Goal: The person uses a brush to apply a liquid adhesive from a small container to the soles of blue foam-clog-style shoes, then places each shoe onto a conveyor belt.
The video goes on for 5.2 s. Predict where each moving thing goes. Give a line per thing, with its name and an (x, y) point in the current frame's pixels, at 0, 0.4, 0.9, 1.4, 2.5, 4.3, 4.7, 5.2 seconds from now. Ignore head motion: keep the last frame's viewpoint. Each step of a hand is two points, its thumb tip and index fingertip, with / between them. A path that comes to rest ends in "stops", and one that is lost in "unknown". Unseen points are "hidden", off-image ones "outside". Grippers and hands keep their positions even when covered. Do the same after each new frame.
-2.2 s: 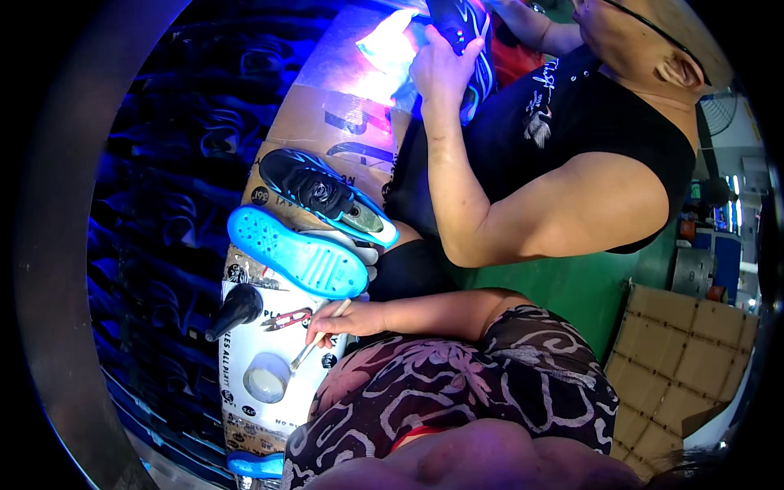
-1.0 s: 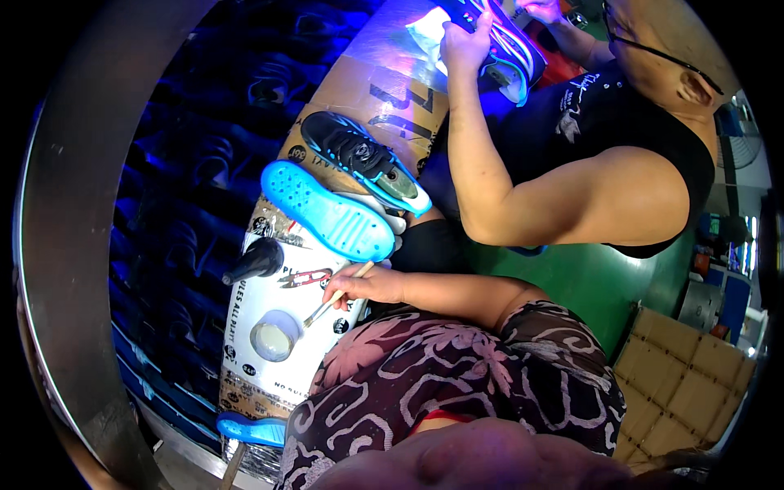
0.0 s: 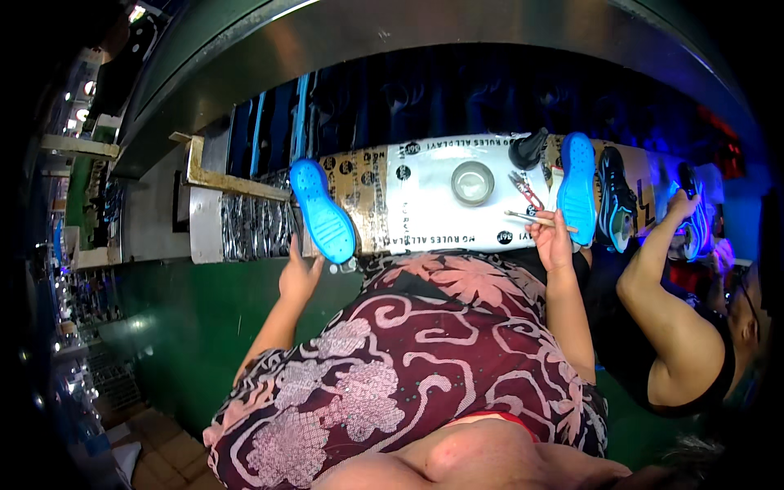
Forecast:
wooden-handled glue brush: (539, 222) (542, 211) (536, 189) (506, 180) (515, 232) (506, 244) (547, 237) (562, 252)
blue foam shoe sole: (322, 211) (328, 207) (345, 203) (368, 216) (406, 128) (391, 148) (364, 92) hidden
left hand: (323, 257)/(295, 234) (329, 235)/(314, 222) (343, 239)/(326, 219) (345, 248)/(340, 235) (431, 194)/(422, 170) (433, 208)/(433, 188) (380, 181)/(357, 129) unknown
right hand: (561, 209)/(540, 215) (566, 202)/(544, 206) (535, 177)/(523, 183) (497, 177)/(497, 176) (513, 219)/(503, 224) (499, 229)/(497, 236) (547, 215)/(530, 229) (571, 235)/(551, 239)

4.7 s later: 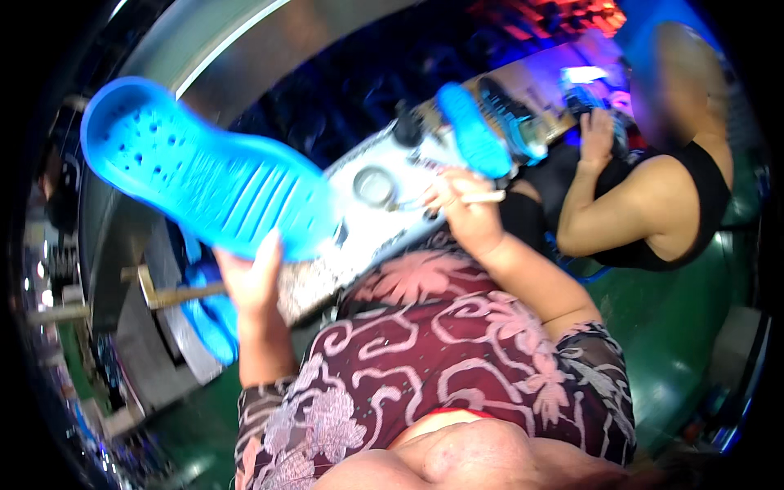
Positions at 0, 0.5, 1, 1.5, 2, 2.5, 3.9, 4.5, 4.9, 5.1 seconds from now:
wooden-handled glue brush: (451, 201) (479, 206) (468, 202) (430, 190) (433, 197) (436, 198) (438, 199) (431, 198) (432, 199) (424, 200)
blue foam shoe sole: hidden hidden hidden (207, 292) (207, 292) (204, 297) (264, 257) stops
blue foam shoe sole: hidden hidden hidden hidden hidden hidden (221, 326) (172, 325) (181, 317) (183, 315)
stack of blue foam soles: (224, 296) (224, 296) (224, 296) (224, 296) (224, 296) (216, 290) (285, 260) stops
left hand: (269, 234)/(234, 200) outside (286, 175)/(298, 158) (222, 346)/(237, 353) (216, 335)/(225, 319) (227, 319)/(230, 315) (237, 331)/(247, 331) (175, 347)/(170, 342) (206, 332)/(203, 329) (209, 329)/(205, 324)
right hand: (438, 181)/(432, 203) (477, 185)/(462, 201) (466, 184)/(454, 183) (438, 162)/(425, 175) (438, 171)/(429, 184) (442, 173)/(432, 186) (439, 176)/(432, 188) (433, 176)/(426, 186) (433, 174)/(425, 185) (423, 176)/(417, 187)

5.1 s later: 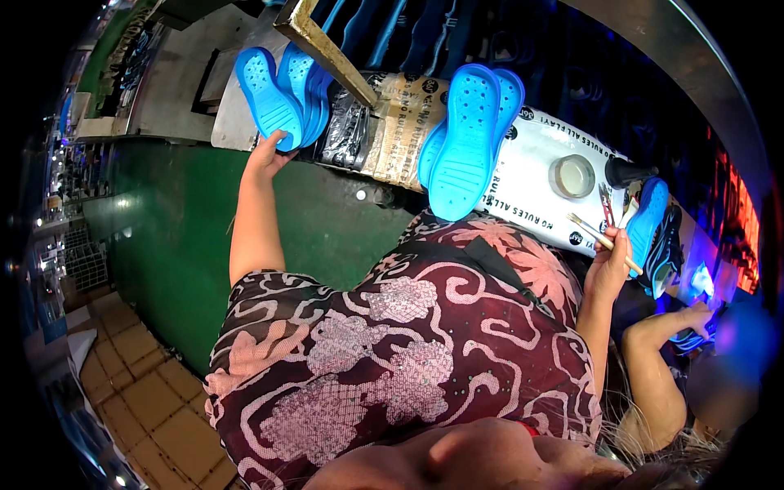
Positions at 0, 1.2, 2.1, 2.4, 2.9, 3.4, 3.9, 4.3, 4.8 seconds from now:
wooden-handled glue brush: (605, 244) (614, 255) (611, 252) (614, 257) (620, 213) (606, 196) (635, 233) (621, 258) (620, 260)
blue foam shoe sole: (467, 141) (467, 141) (467, 141) (467, 141) (467, 141) (455, 147) (516, 90) (571, 101) (565, 99)
blue foam shoe sole: (270, 98) (355, 137) (389, 102) (404, 101) stops
stack of blue foam soles: (305, 96) (442, 138) (415, 123) (429, 118) stops
left hand: (286, 133)/(281, 123) (363, 193)/(335, 168) (381, 151)/(366, 146) (387, 174)/(364, 142) (414, 170)/(407, 163) (423, 176)/(427, 158) (525, 172)/(517, 139) (562, 189)/(563, 155) (558, 189)/(560, 156)
right hand: (623, 234)/(610, 231) (630, 246)/(616, 244) (628, 244)/(615, 240) (632, 249)/(618, 245) (621, 199)/(611, 200) (605, 185)/(602, 188) (649, 221)/(628, 215) (624, 243)/(613, 247) (622, 244)/(615, 248)

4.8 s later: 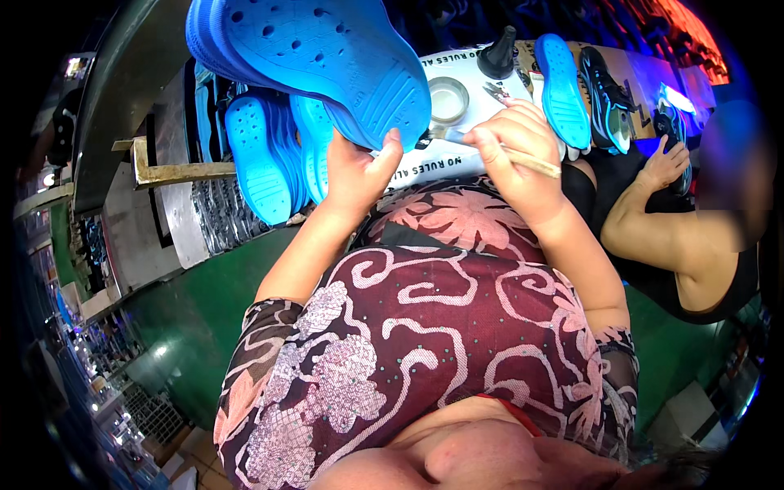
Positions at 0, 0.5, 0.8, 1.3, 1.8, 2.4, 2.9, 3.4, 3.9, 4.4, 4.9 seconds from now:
wooden-handled glue brush: (496, 151) (505, 159) (505, 164) (507, 158) (561, 150) (558, 161) (579, 134) (524, 134) (567, 116) (558, 142) (562, 152)
blue foam shoe sole: (325, 64) (298, 79) (277, 106) (290, 140) outside hidden hidden hidden hidden hidden hidden
blue foam shoe sole: (257, 159) (257, 159) hidden hidden hidden hidden hidden (236, 172) (213, 178) (308, 132) (352, 72)
left hand: (397, 133)/(378, 105) (398, 141)/(386, 111) (400, 141)/(389, 112) (404, 138)/(404, 118) (346, 107)/(341, 56) unknown
right hand: (480, 134)/(484, 143) (487, 146)/(490, 151) (486, 150)/(488, 157) (493, 138)/(492, 150) (559, 131)/(540, 140) (563, 142)/(543, 149) (582, 111)/(554, 116) (527, 110)/(508, 126) (578, 93)/(553, 101) (569, 117)/(541, 130) (571, 128)/(544, 139)

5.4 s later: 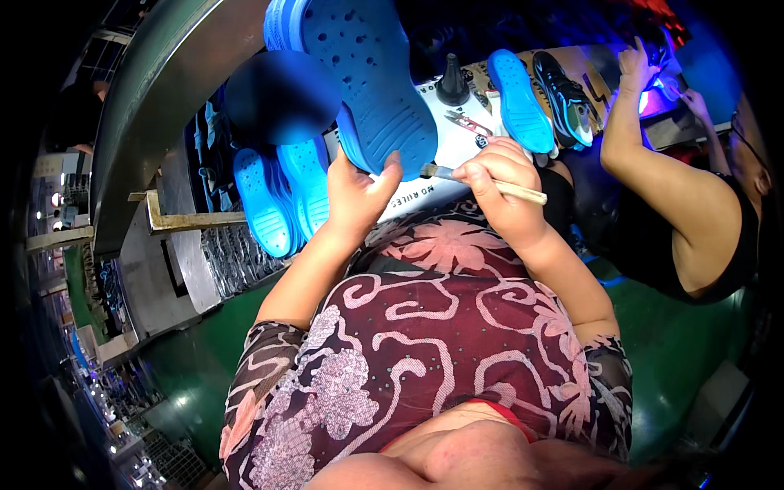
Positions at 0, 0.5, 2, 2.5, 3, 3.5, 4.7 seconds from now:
wooden-handled glue brush: (484, 183) (481, 180) (520, 178) (557, 191) (552, 189) (521, 161) (466, 128)
blue foam shoe sole: (361, 86) (348, 99) (257, 96) hidden hidden hidden hidden
blue foam shoe sole: (307, 184) (307, 184) hidden hidden hidden (313, 191) (275, 158)
left hand: (396, 157)/(382, 131) (391, 160)/(375, 133) (354, 158)/(349, 136) unknown
right hand: (472, 166)/(470, 174) (464, 166)/(471, 174) (506, 156)/(496, 171) (559, 171)/(542, 183) (553, 169)/(535, 179) (516, 139)/(499, 154) (456, 108)/(444, 125)

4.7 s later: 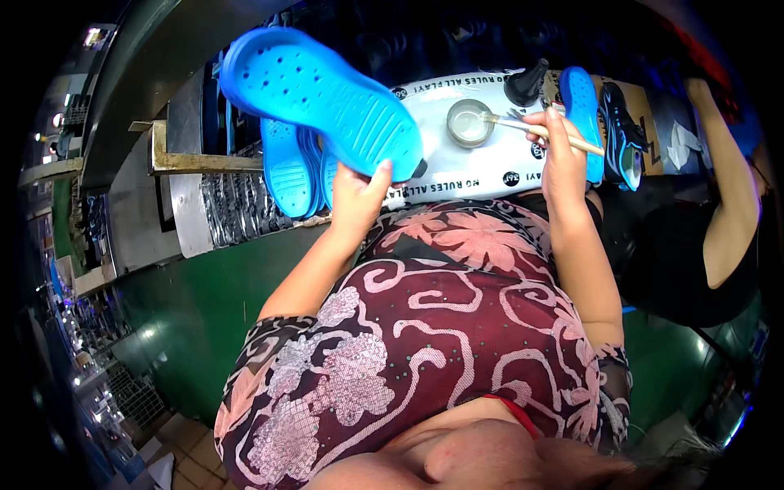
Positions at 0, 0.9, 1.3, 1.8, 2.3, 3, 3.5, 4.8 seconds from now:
wooden-handled glue brush: (545, 134) (527, 176) (515, 184) (516, 188) (554, 188) (582, 208) hidden (545, 181)
blue foam shoe sole: (321, 104) (351, 77) (345, 81) (316, 95) (300, 90) hidden hidden hidden
left hand: (386, 163)/(373, 141) (415, 157)/(405, 132) (416, 157)/(406, 134) (418, 155)/(413, 137) (408, 142)/(405, 106) unknown
right hand: (544, 111)/(522, 122) (505, 162)/(505, 166) (496, 174)/(501, 178) (509, 170)/(501, 179) (548, 162)/(527, 176) (592, 190)/(573, 198) (568, 177)/(543, 186) (560, 161)/(536, 168)

